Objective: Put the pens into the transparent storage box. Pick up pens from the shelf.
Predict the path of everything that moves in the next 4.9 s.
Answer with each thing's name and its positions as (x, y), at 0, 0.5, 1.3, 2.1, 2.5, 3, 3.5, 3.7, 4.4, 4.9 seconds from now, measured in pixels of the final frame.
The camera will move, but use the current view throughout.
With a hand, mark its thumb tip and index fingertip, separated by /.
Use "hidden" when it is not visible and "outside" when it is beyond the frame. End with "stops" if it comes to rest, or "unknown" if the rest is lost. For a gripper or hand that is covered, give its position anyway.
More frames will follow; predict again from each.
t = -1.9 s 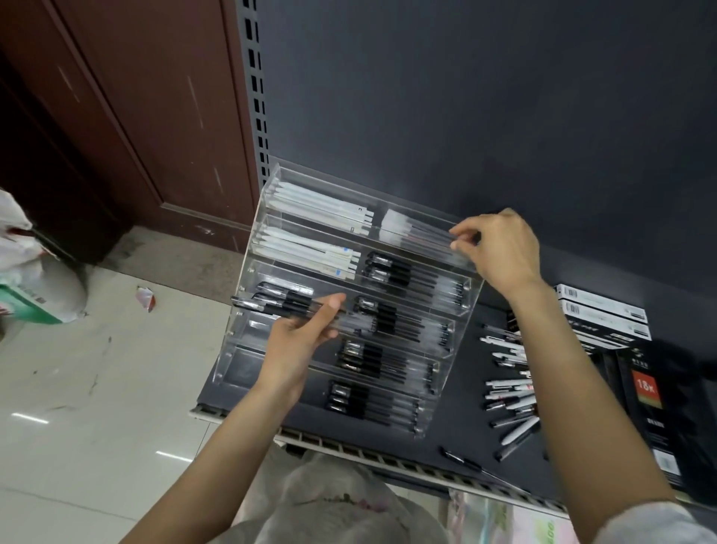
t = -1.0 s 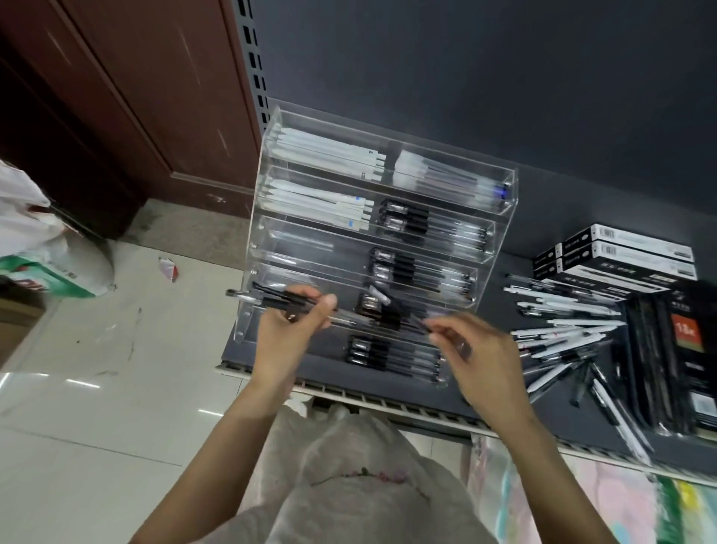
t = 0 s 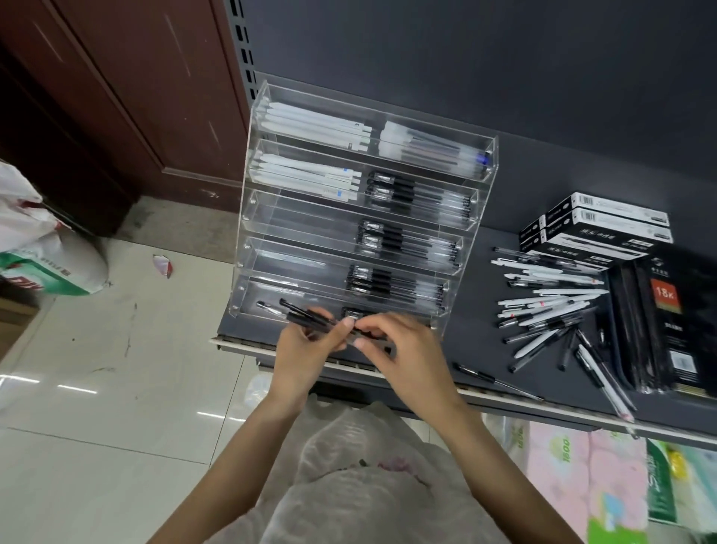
bunch of black-capped clear pens: (319, 322) (300, 311) (349, 310) (380, 328) (384, 329) (384, 326) (374, 324) stops
bunch of mostly black pens: (603, 375) (603, 375) (603, 375) (603, 375) (603, 375) (603, 375) (603, 375) (600, 371) (608, 386) (588, 374)
left hand: (350, 318)/(342, 325) (315, 316)/(319, 311) (364, 315)/(361, 311) (338, 318)/(347, 307) (343, 320)/(349, 318) (350, 320)/(354, 320) (494, 378)/(498, 369) (500, 385)/(502, 375) (587, 373)/(596, 352) (575, 353)/(593, 353)
right hand: (358, 336)/(355, 325) (402, 327)/(398, 322) (390, 336)/(384, 321) (430, 370)/(420, 351) (424, 345)/(414, 342) (423, 342)/(419, 339) (598, 412)/(594, 393) (617, 417)/(615, 398) (664, 423)/(640, 414) outside/(688, 405)

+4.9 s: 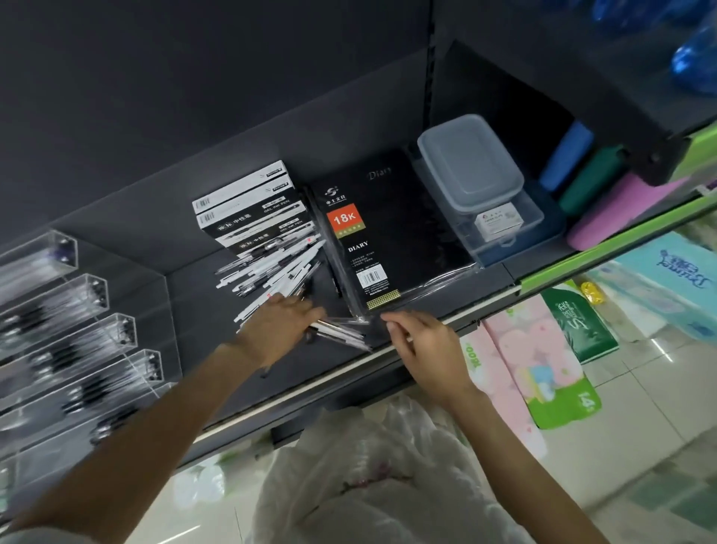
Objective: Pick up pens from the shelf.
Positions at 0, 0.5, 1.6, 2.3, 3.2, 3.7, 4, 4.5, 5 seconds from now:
bunch of mostly black pens: (334, 331) (244, 327) (192, 371) (113, 392) (115, 400) (161, 408) (156, 414) (82, 445) (52, 481)
white pen with red label: hidden (234, 317) (194, 368) (107, 397) (132, 415) (169, 423) (158, 409) (83, 438) (55, 461)
left hand: (297, 328)/(322, 312) (266, 332)/(289, 312) (192, 366)/(211, 358) (121, 386)/(121, 363) (102, 397)/(105, 372) (154, 407)/(166, 393) (150, 413)/(163, 396) (74, 434)/(90, 422) (43, 469)/(64, 457)
right hand: (392, 320)/(382, 316) (290, 298)/(280, 293) (201, 295)/(204, 310) (136, 392)/(140, 406) (145, 429)/(151, 418) (161, 399)/(161, 395) (137, 392)/(132, 379) (60, 410)/(68, 387) (10, 455)/(31, 415)

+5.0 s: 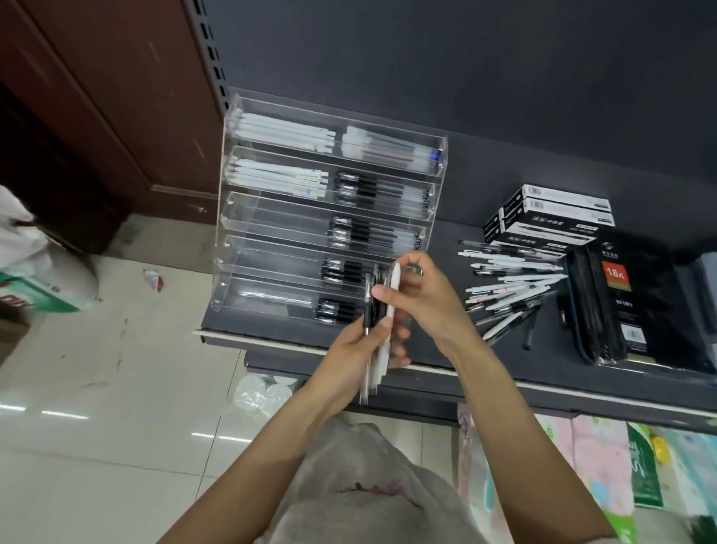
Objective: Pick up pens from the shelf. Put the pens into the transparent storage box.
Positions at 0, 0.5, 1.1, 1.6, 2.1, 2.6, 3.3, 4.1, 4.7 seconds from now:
bunch of mostly black pens: (372, 331) (283, 345) (203, 257) (228, 231) (238, 236) (224, 264) (211, 308) (193, 315) (204, 306)
white pen with red label: (389, 317) (292, 325) (278, 163) (275, 170) stops
left hand: (389, 319)/(407, 320) (292, 319)/(309, 302) (202, 228)/(231, 227) (231, 208)/(253, 212) (246, 213)/(266, 211) (233, 245)/(254, 244) (222, 287)/(229, 295) (204, 290)/(203, 297) (205, 287)/(214, 294)
right hand: (372, 290)/(390, 269) (315, 347)/(323, 337) (311, 172)/(309, 168) (303, 166)/(302, 167) (256, 219)/(258, 208) (323, 268)/(315, 254) (273, 308)/(264, 305) (293, 301)/(290, 302) (279, 293)/(275, 294)

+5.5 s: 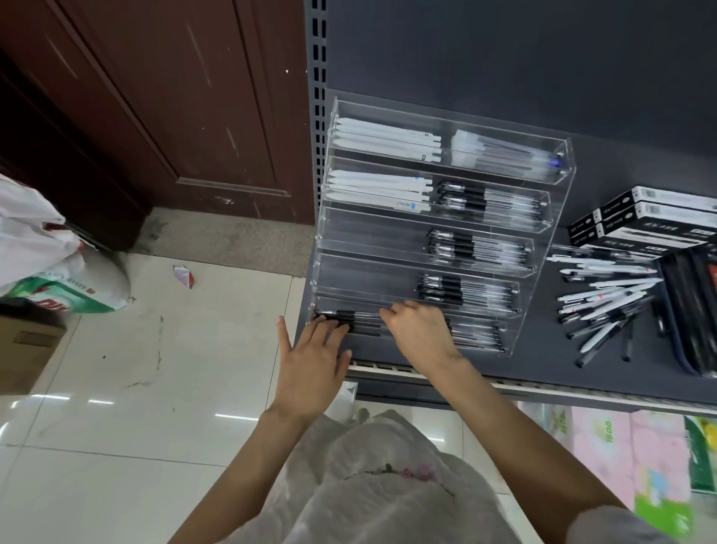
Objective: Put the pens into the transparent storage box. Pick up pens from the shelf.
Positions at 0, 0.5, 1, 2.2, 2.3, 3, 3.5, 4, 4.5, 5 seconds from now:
bunch of white pens: (605, 298) (605, 298) (605, 298) (613, 294) (612, 293) (652, 277) (714, 321) (680, 331) (623, 309) (578, 296)
black-capped clear pen: hidden hidden hidden hidden hidden (631, 298) (703, 346) (659, 356) (624, 345) (570, 330)
left hand: (343, 352)/(339, 337) (344, 349)/(339, 328) (554, 336)/(562, 327) (607, 317)/(582, 299) (610, 319)/(578, 304) (654, 291)/(650, 305) outside (689, 345)/(700, 342) (649, 310)/(643, 286) (587, 296)/(583, 272)
right hand: (421, 354)/(404, 347) (398, 333)/(377, 313) (600, 375)/(587, 358) (632, 340)/(625, 318) (632, 340)/(626, 319) (648, 334)/(640, 312) outside (701, 299)/(690, 258) outside (645, 346)/(620, 319)

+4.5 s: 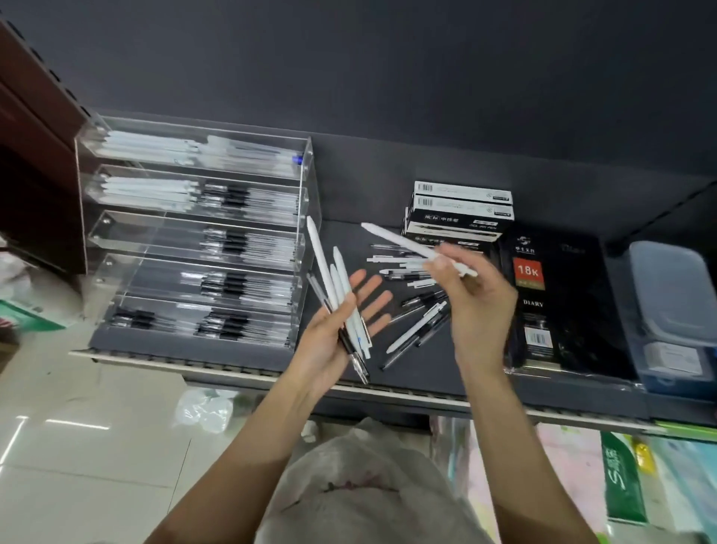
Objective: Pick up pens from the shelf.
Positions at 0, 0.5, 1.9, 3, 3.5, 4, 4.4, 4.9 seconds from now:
bunch of white pens: (342, 294) (277, 280) (280, 284) (257, 319) (145, 296) (89, 267) (86, 274) (29, 250)
black-capped clear pen: (338, 329) (290, 315) (314, 316) (277, 320) (156, 276) (102, 247) (106, 253) (163, 251)
left hand: (357, 293)/(369, 271) (300, 280)/(307, 259) (289, 283)/(304, 264) (276, 304)/(287, 292) (166, 282)/(176, 265) (105, 258)/(125, 274) (102, 267)/(119, 268) (42, 237)/(54, 234)
right hand: (436, 261)/(439, 249) (307, 323)/(309, 300) (333, 257)/(321, 246) (253, 241)/(247, 233) (174, 297)/(185, 294) (138, 266)/(144, 267) (128, 278)/(124, 268) (167, 261)/(178, 258)

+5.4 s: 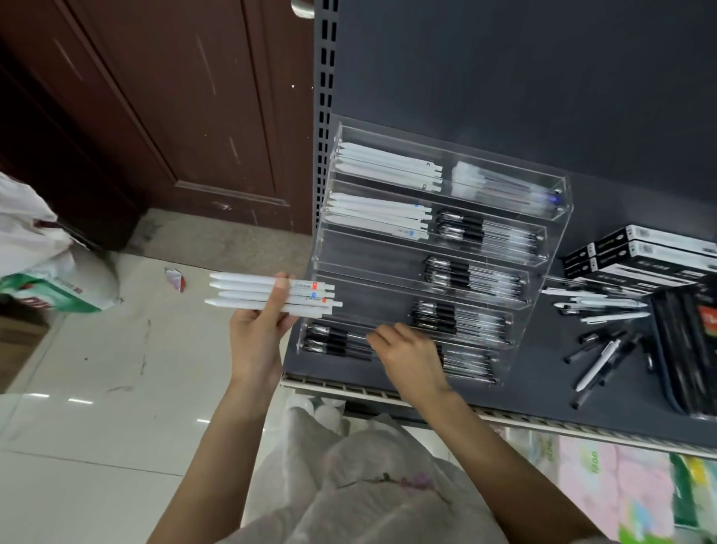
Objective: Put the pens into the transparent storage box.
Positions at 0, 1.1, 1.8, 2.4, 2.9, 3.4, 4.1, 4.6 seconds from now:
bunch of white pens: (274, 294) (336, 274) (309, 258) (338, 256) (327, 263) (329, 262) (343, 242) (344, 242)
white pen with red label: hidden (389, 212) (376, 203) (382, 197) stops
white pen with blue label: hidden hidden hidden (342, 248) (381, 211) (376, 217) stops
white pen: hidden hidden hidden hidden hidden (334, 258) (419, 144) (394, 152)
left hand: (283, 279)/(292, 276) (353, 263)/(355, 251) (323, 243)/(328, 237) (361, 243)/(362, 234) (341, 244)/(344, 234) (343, 241)/(346, 233) (360, 216)/(366, 214) (358, 213)/(363, 219)
right hand: (399, 364)/(379, 356) (423, 241)/(417, 226) (438, 226)/(412, 216) (370, 260)/(364, 250) (417, 219)/(411, 209) (420, 217)/(402, 216) (458, 157)/(453, 153) (430, 153)/(430, 152)

